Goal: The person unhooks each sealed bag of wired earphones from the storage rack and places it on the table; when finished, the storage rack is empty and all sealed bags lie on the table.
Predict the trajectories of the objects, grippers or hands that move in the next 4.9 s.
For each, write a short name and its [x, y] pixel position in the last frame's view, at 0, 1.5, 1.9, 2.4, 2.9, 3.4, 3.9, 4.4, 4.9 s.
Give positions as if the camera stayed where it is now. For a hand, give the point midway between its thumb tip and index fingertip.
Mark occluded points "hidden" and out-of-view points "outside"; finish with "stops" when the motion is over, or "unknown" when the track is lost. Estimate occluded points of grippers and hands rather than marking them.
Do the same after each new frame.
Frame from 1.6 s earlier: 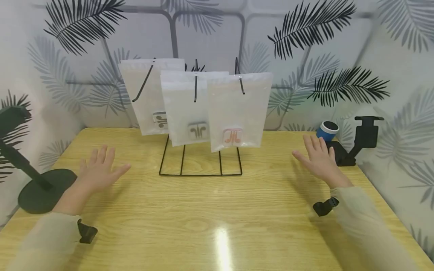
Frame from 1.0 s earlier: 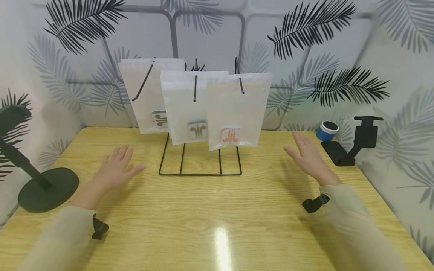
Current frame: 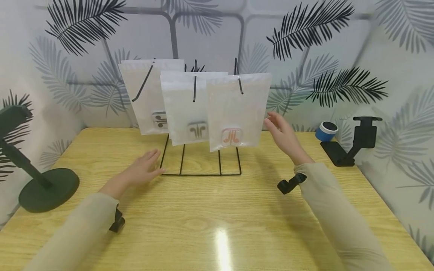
white sealed bag with pink earphones: [237, 112] [236, 112] [237, 113] [241, 118] [243, 125] [246, 132] [270, 137] [300, 143] [300, 145]
right hand: [263, 118] [255, 122] [257, 123] [261, 128] [263, 134] [268, 140] [291, 145] [316, 150] [314, 148]

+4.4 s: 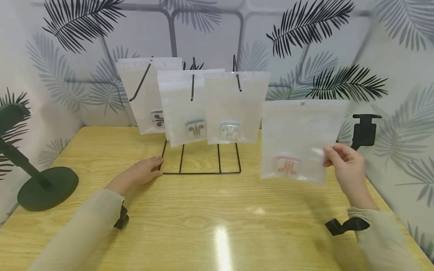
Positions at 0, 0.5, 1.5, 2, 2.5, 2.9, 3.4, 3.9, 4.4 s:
white sealed bag with pink earphones: [300, 141] [300, 144] [286, 146] [280, 153] [280, 152] [276, 158] stops
right hand: [316, 148] [314, 147] [300, 142] [296, 148] [295, 149] [295, 136] [272, 117] [255, 113] [253, 112]

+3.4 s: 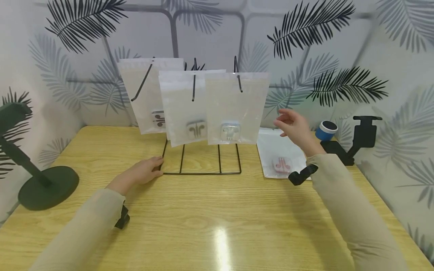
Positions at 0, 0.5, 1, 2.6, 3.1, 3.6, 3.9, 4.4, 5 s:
white sealed bag with blue earphones: [235, 108] [235, 108] [237, 111] [236, 128] [242, 134] [252, 139] [267, 144] [301, 152] [341, 174]
right hand: [272, 118] [256, 113] [253, 113] [259, 127] [262, 131] [271, 137] [283, 140] [313, 150] [352, 170]

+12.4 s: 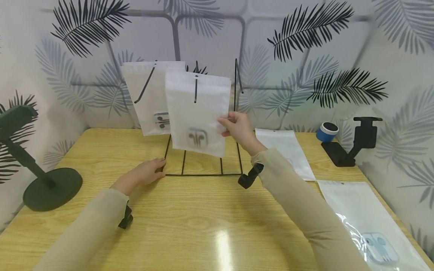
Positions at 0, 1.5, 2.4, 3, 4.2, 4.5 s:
white sealed bag with dark gray earphones: [197, 115] [196, 133] [196, 142] [214, 153] [271, 191] [287, 199]
right hand: [221, 123] [221, 136] [224, 144] [241, 154] [292, 186] [304, 192]

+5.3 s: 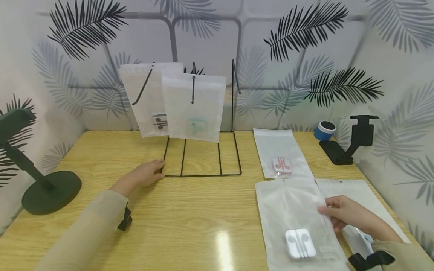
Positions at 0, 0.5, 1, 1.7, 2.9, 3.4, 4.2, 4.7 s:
white sealed bag with dark gray earphones: [298, 225] [300, 225] [302, 223] [300, 223] [280, 228] stops
right hand: [312, 206] [317, 211] [317, 209] [317, 206] [254, 134] [226, 118] [213, 111] [219, 118]

